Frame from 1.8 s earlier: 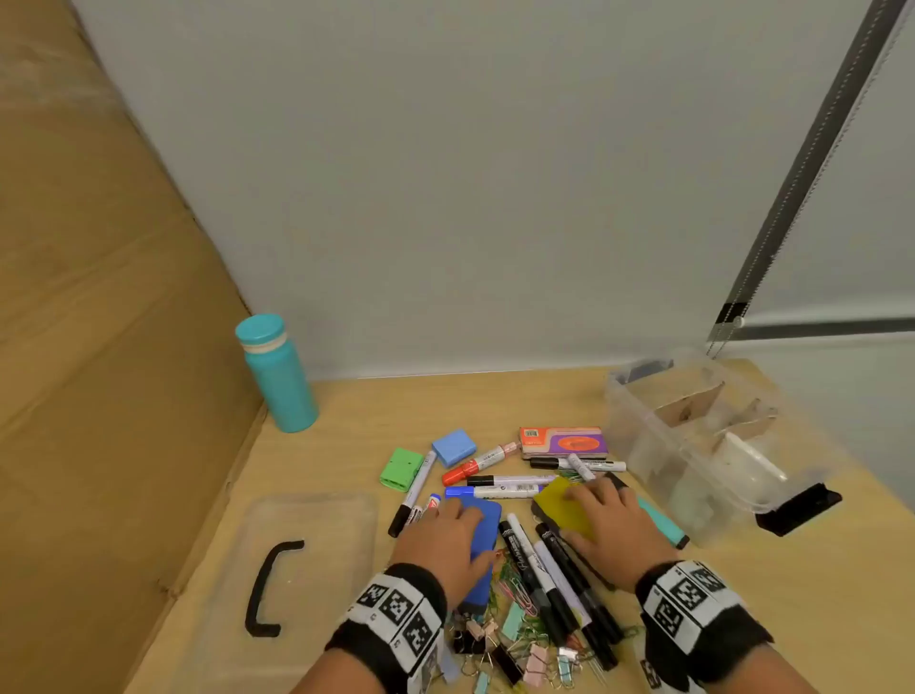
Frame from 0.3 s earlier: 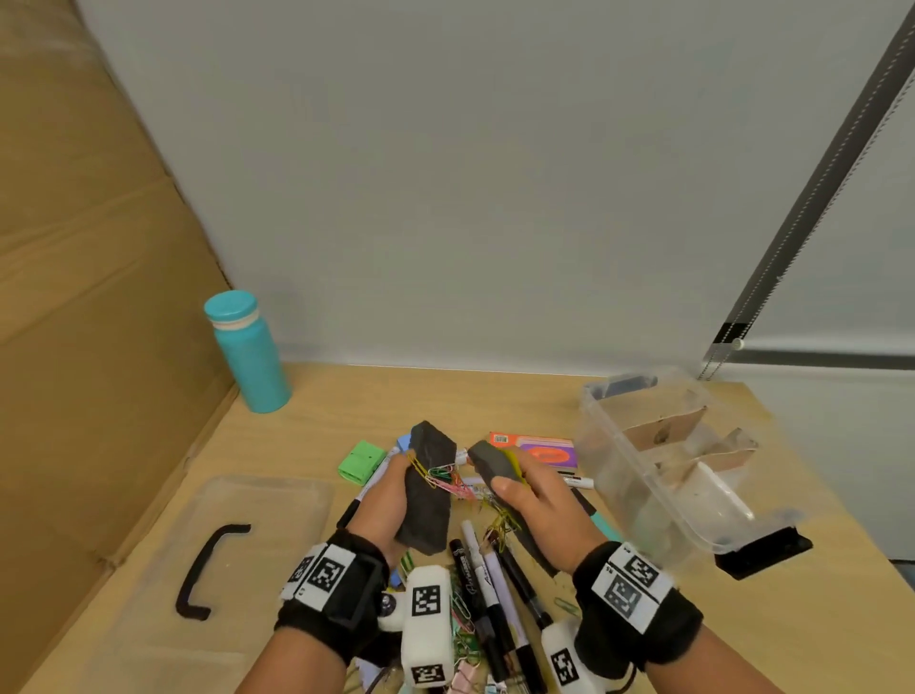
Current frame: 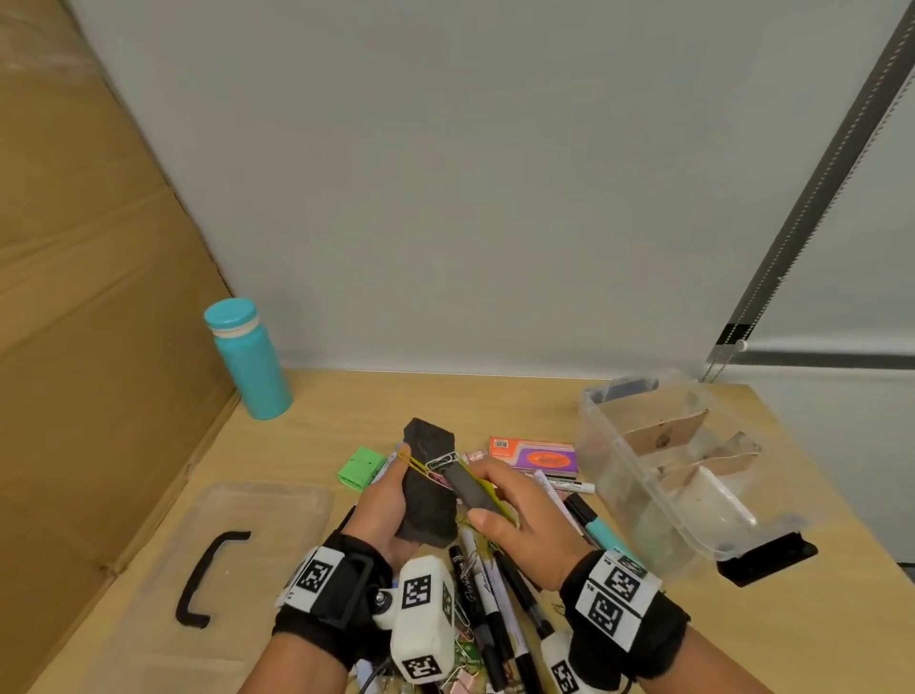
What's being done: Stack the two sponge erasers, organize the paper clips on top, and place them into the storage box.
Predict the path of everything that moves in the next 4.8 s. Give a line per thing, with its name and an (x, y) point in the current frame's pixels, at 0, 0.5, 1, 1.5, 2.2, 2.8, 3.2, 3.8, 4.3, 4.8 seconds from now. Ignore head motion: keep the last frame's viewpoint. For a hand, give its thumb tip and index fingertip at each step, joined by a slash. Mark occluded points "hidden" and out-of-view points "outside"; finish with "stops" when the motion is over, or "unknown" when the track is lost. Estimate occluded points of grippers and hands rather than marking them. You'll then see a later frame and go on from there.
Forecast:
blue sponge eraser with dark felt: (427, 484) (420, 490) (416, 485) (425, 484) (420, 480) (433, 512) (437, 522) (375, 477) (389, 495) (357, 499)
yellow sponge eraser with dark felt: (476, 492) (510, 486) (484, 522) (457, 510) (491, 531) (529, 511) (481, 518) (419, 485) (415, 484) (392, 493)
bunch of colored paper clips: hidden hidden hidden hidden hidden (523, 520) (493, 530) (422, 488) (423, 488) (386, 477)
left hand: (413, 447)/(446, 463) (401, 453)/(441, 465) (395, 450)/(442, 458) (421, 457)/(460, 466) (398, 445)/(443, 453) (461, 479)/(455, 473) (478, 487)/(492, 475) (395, 437)/(438, 454) (406, 445)/(404, 452) (352, 451)/(403, 458)
right hand: (466, 508)/(452, 481) (500, 497)/(483, 470) (466, 547)/(470, 511) (439, 532)/(431, 473) (476, 557)/(481, 513) (538, 449)/(514, 453) (484, 452)/(461, 446) (477, 505)/(471, 500) (447, 513)/(449, 502) (483, 507)/(471, 498)

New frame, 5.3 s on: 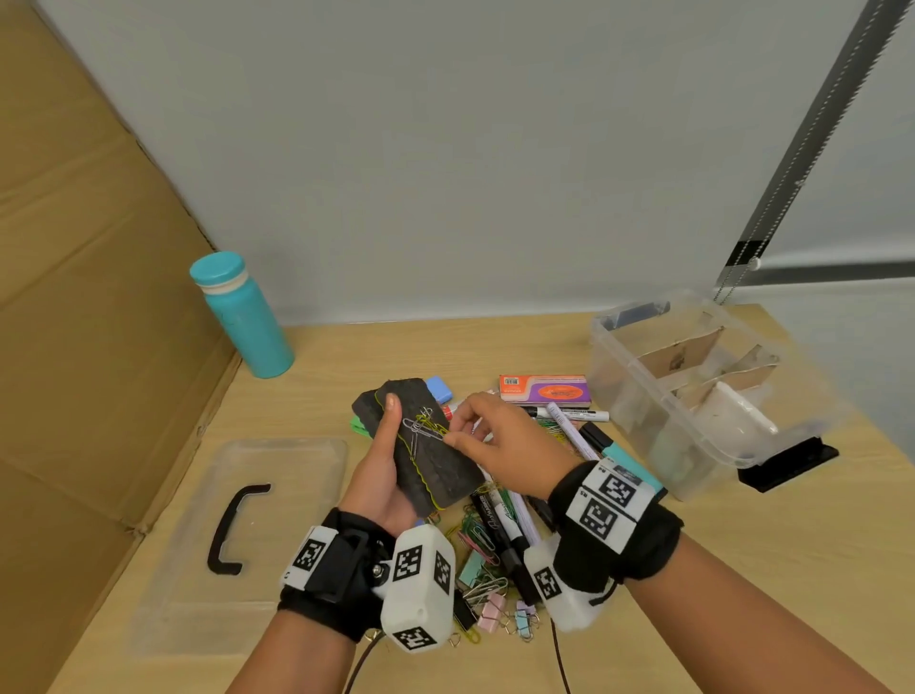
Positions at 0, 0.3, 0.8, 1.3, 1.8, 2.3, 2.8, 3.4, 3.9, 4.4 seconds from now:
blue sponge eraser with dark felt: (392, 451) (379, 452) (386, 456) (387, 462) (390, 461) (400, 445) (392, 449) (398, 442) (385, 441) (352, 471)
yellow sponge eraser with dark felt: (430, 444) (415, 444) (414, 442) (413, 445) (421, 443) (409, 413) (393, 408) (405, 394) (406, 418) (376, 446)
orange and purple flat box: (545, 389) (545, 389) (545, 389) (545, 389) (545, 389) (545, 389) (545, 389) (545, 389) (545, 389) (526, 390)
left hand: (395, 396)/(456, 408) (379, 399)/(428, 406) (384, 402)/(432, 407) (383, 411)/(407, 411) (383, 411)/(413, 409) (397, 399)/(425, 396) (387, 398)/(402, 398) (395, 388)/(420, 389) (378, 390)/(397, 391) (338, 419)/(370, 419)
right hand: (447, 432)/(451, 432) (482, 446)/(474, 446) (429, 435)/(436, 433) (455, 430)/(451, 429) (469, 435)/(460, 436) (420, 430)/(416, 403) (436, 439)/(408, 426) (420, 430)/(407, 425) (466, 427)/(463, 427) (543, 390)/(534, 371)

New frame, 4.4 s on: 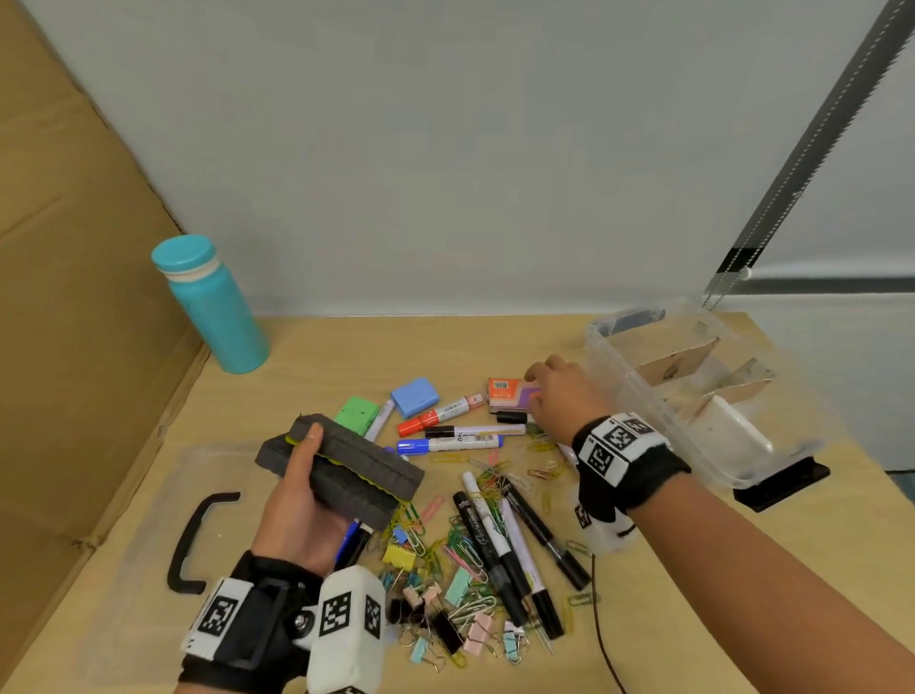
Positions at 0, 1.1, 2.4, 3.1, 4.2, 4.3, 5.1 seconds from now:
blue sponge eraser with dark felt: (332, 484) (361, 492) (569, 357) (594, 308) (601, 338) (597, 341) (597, 365)
yellow sponge eraser with dark felt: (359, 456) (391, 477) (592, 381) (607, 332) (615, 345) (611, 347) (612, 372)
orange and purple flat box: (516, 395) (588, 426) (640, 403) (642, 347) (639, 352) (633, 353) (634, 372)
clear plastic storage box: (703, 401) (703, 401) (703, 401) (703, 401) (686, 418) (686, 417) (678, 413)
left hand: (318, 427)/(353, 427) (379, 439)/(392, 436) (542, 355)/(505, 356) (555, 280)/(566, 310) (582, 344)/(569, 354) stops
right hand: (535, 397)/(526, 376) (572, 410)/(594, 357) (617, 342)/(607, 300) (656, 278)/(649, 268) (613, 305)/(643, 294) (610, 307)/(641, 299) (611, 342)/(626, 324)

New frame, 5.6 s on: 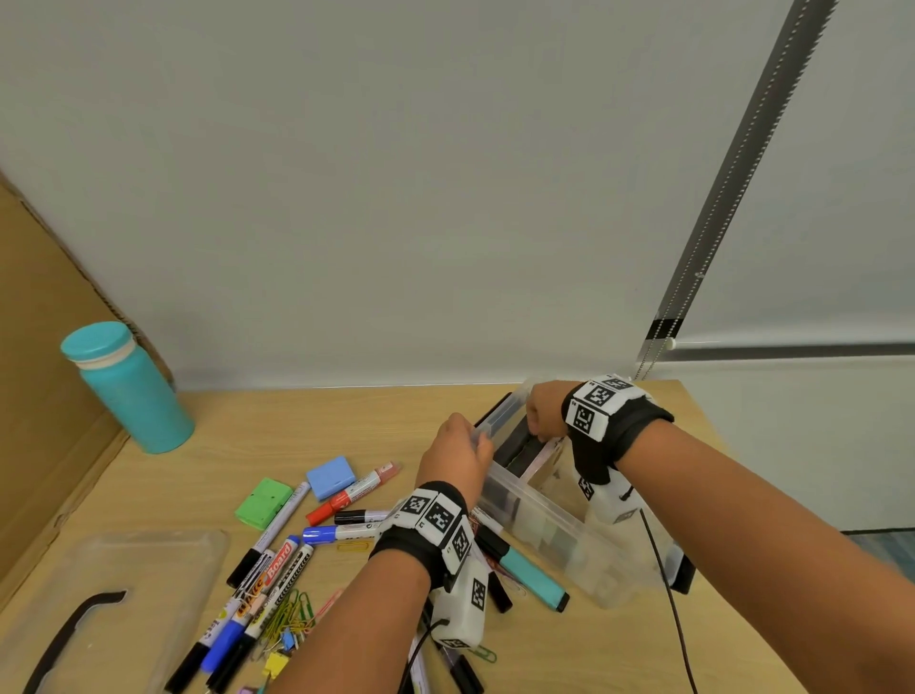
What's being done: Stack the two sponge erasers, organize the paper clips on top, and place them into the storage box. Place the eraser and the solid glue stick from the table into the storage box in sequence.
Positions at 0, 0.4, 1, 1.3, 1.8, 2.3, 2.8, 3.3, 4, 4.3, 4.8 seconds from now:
small blue block: (330, 478) (330, 478) (330, 478) (330, 478) (330, 478) (313, 482) (322, 451) (520, 418) (521, 450) (522, 453) (516, 460)
small green block: (265, 504) (265, 504) (265, 504) (265, 504) (265, 504) (280, 494) (278, 493) (251, 499) (294, 510) (298, 517) (411, 473)
left hand: (487, 426)/(475, 433) (488, 426)/(476, 433) (485, 426)/(473, 435) (484, 430)/(474, 435) (260, 516)/(265, 484) (265, 524)/(277, 475) (270, 512)/(271, 472) (261, 518)/(247, 469) (305, 531)/(282, 482) (308, 540)/(286, 489) (411, 504)/(399, 446)
right hand: (540, 430)/(545, 420) (532, 418)/(533, 412) (525, 464)/(518, 463) (515, 458)/(517, 452) (416, 443)/(405, 434) (317, 516)/(317, 465) (322, 462)/(330, 443) (537, 428)/(518, 397) (519, 455)/(527, 435) (519, 460)/(531, 440) (499, 413)/(486, 398)

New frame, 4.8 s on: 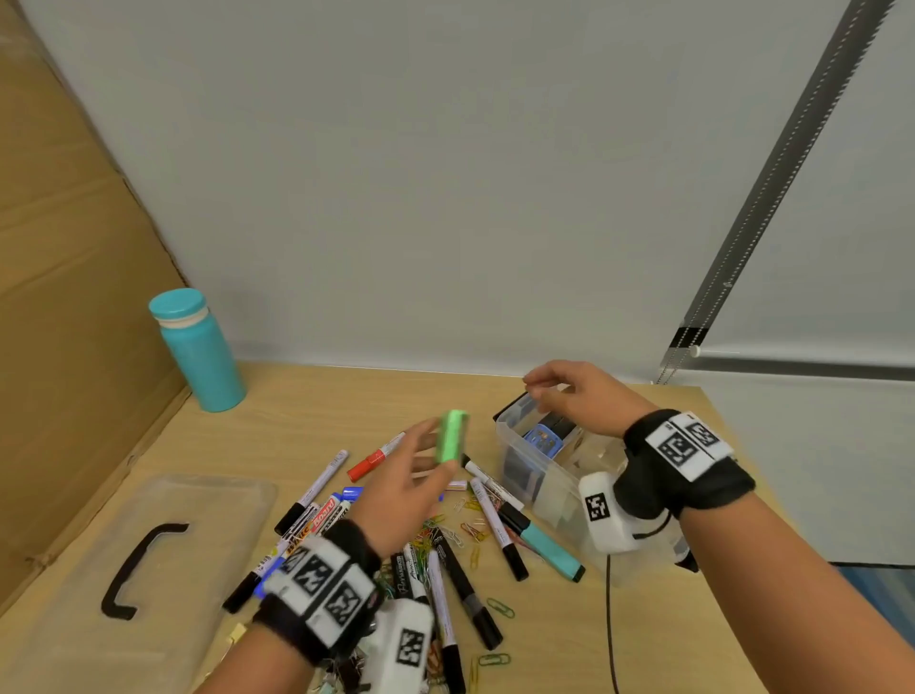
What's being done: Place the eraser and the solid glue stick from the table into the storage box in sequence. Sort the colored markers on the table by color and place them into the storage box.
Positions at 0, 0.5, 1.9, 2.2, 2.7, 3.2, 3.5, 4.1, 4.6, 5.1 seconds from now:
small green block: (452, 436) (579, 390) (561, 421) stops
teal highlighter: (545, 545) (545, 545) (545, 545) (545, 545) (560, 494) (580, 426) (588, 443) (582, 470) stops
red marker: (377, 456) (377, 456) (377, 456) (377, 456) (407, 441) (396, 438) (388, 460) (451, 469) (519, 493) (583, 515)
left hand: (453, 460)/(444, 411) (539, 391)/(540, 387) (517, 424)/(501, 386) (390, 444)/(390, 434) (387, 461)/(384, 444) (381, 443)/(379, 435) (372, 469)/(373, 455) (437, 492)/(442, 451) (604, 469)/(595, 439) (572, 457)/(587, 433)
right hand: (533, 391)/(521, 378) (587, 405)/(596, 396) (578, 383)/(567, 361) (522, 439)/(514, 437) (517, 533)/(510, 505) (554, 439)/(557, 417) (589, 440)/(587, 434) (667, 467)/(670, 437) (669, 482)/(691, 451) (670, 482)/(685, 452)

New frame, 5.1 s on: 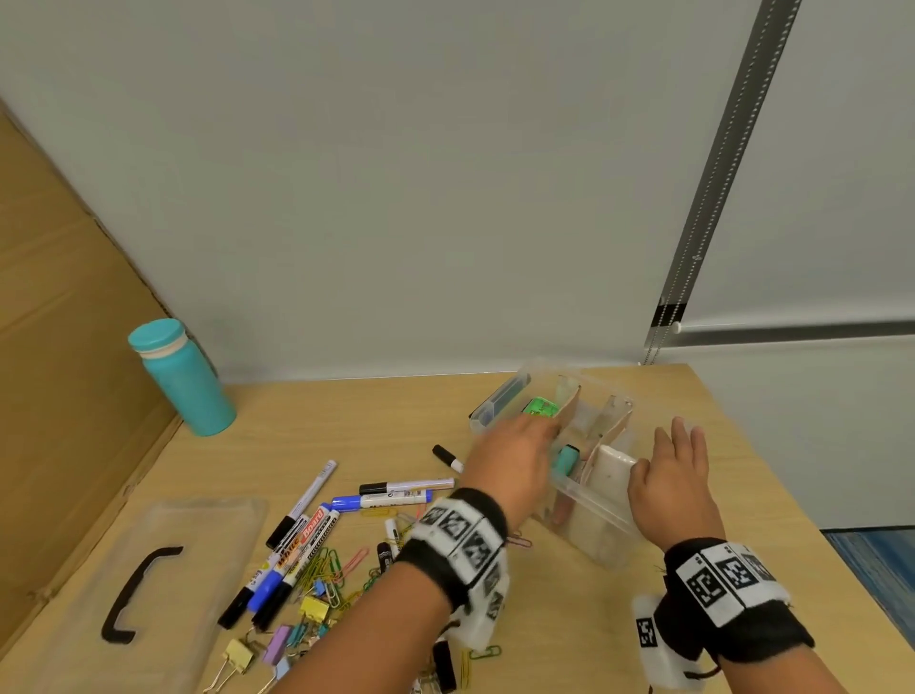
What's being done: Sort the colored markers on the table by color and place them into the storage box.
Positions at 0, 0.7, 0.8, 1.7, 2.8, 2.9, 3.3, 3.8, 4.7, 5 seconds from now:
white marker with blue cap: (380, 501) (380, 501) (382, 495) (377, 444) (463, 485) (476, 472) (578, 421) (569, 449) stops
lilac marker with black cap: (407, 486) (407, 486) (403, 483) (377, 437) (461, 451) (468, 442) (440, 440) (507, 444) (576, 463) (576, 463)
lilac marker with black cap: (473, 532) (473, 532) (473, 532) (550, 402) hidden hidden hidden hidden hidden hidden
left hand: (541, 445)/(556, 420) (375, 497)/(390, 470) (375, 498)/(389, 471) (378, 464)/(384, 455) (462, 482)/(476, 464) (467, 469)/(483, 460) (428, 468)/(448, 453) (485, 491)/(498, 436) (460, 481)/(482, 452) (432, 491)/(463, 451)
right hand: (646, 460)/(661, 429) (482, 507)/(480, 501) (478, 530)/(481, 518) (546, 412)/(549, 393) (494, 451)/(500, 427) (504, 442)/(510, 418) (600, 384)/(612, 380) (638, 453)/(671, 427) (642, 462)/(667, 436) (644, 464)/(659, 433)

